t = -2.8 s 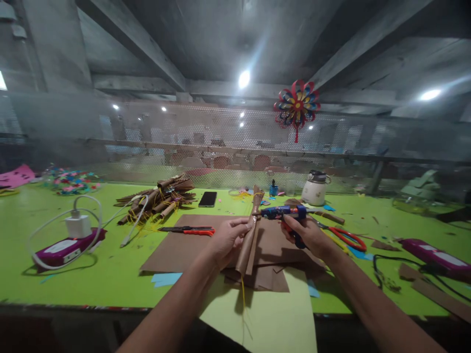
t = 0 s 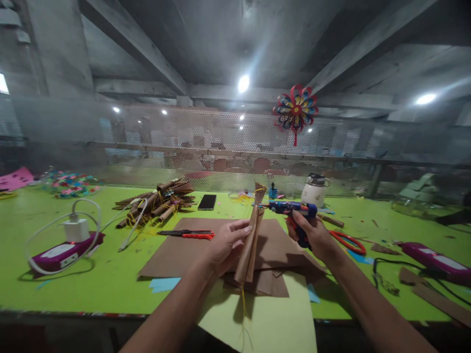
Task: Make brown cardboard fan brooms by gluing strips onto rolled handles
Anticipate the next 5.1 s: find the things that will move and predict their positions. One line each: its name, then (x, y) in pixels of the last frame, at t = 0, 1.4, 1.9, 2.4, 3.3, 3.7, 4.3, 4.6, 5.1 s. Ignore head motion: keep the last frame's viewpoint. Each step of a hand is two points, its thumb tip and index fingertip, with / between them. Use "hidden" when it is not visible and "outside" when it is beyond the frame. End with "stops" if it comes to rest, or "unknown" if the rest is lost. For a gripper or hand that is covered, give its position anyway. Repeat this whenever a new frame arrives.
blue hot glue gun: (296, 212) (293, 212) (291, 218) (292, 230) (287, 239) (288, 239) (290, 241) (290, 243) (292, 239)
right hand: (293, 213)/(294, 229) (291, 215)/(288, 229) (288, 221)/(290, 237) (287, 232)/(292, 251) (281, 244)/(288, 263) (282, 246)/(291, 265) (283, 249)/(288, 261) (283, 253)/(286, 263) (285, 247)/(291, 262)

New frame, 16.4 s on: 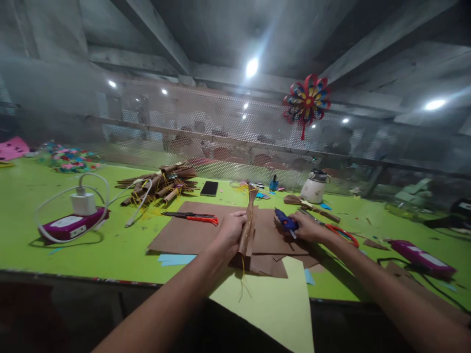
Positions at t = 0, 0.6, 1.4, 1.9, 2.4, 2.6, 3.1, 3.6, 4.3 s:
rolled brown cardboard broom with yellow string: (249, 222) (255, 223) (259, 215) (261, 210) (264, 214) (267, 218) (270, 221) (271, 215) (274, 212)
left hand: (253, 219)/(257, 214) (261, 217)/(264, 212) (257, 218)/(262, 210) (260, 222)/(267, 212) (265, 216)/(269, 210) (270, 218)/(274, 211) (273, 220)/(276, 213) (277, 225)/(273, 225) (271, 223)/(270, 225)
right hand: (288, 235)/(289, 226) (270, 207)/(260, 215) (264, 215)/(254, 213) (263, 220)/(254, 217) (271, 210)/(267, 212) (276, 208)/(270, 210) stops

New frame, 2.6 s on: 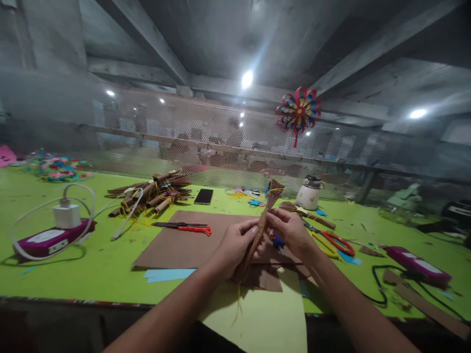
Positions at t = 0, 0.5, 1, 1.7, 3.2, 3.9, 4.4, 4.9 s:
rolled brown cardboard broom with yellow string: (261, 227) (263, 231) (265, 223) (268, 221) (267, 218) (268, 223) (264, 232) (265, 225)
left hand: (263, 228)/(267, 220) (266, 230)/(269, 221) (270, 234)/(267, 234) (264, 232)/(264, 234) (264, 227)/(266, 232) (264, 229)/(266, 234) (264, 233)/(269, 240) unknown

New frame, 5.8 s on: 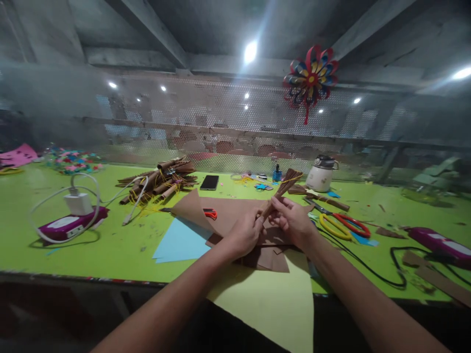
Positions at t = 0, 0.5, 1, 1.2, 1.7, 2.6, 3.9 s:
rolled brown cardboard broom with yellow string: (270, 208) (271, 209) (272, 211) (272, 212) (273, 213) (273, 213) (281, 208)
left hand: (267, 218)/(270, 221) (272, 218)/(273, 223) (277, 223)/(280, 222) (278, 229)/(282, 219) (277, 234)/(282, 214) (272, 234)/(278, 219) (272, 231)/(273, 217)
right hand: (273, 201)/(271, 202) (271, 204)/(271, 206) (276, 201)/(274, 206) (277, 200)/(275, 204) (278, 197)/(279, 203) (279, 196)/(280, 201) (286, 191)/(286, 198)

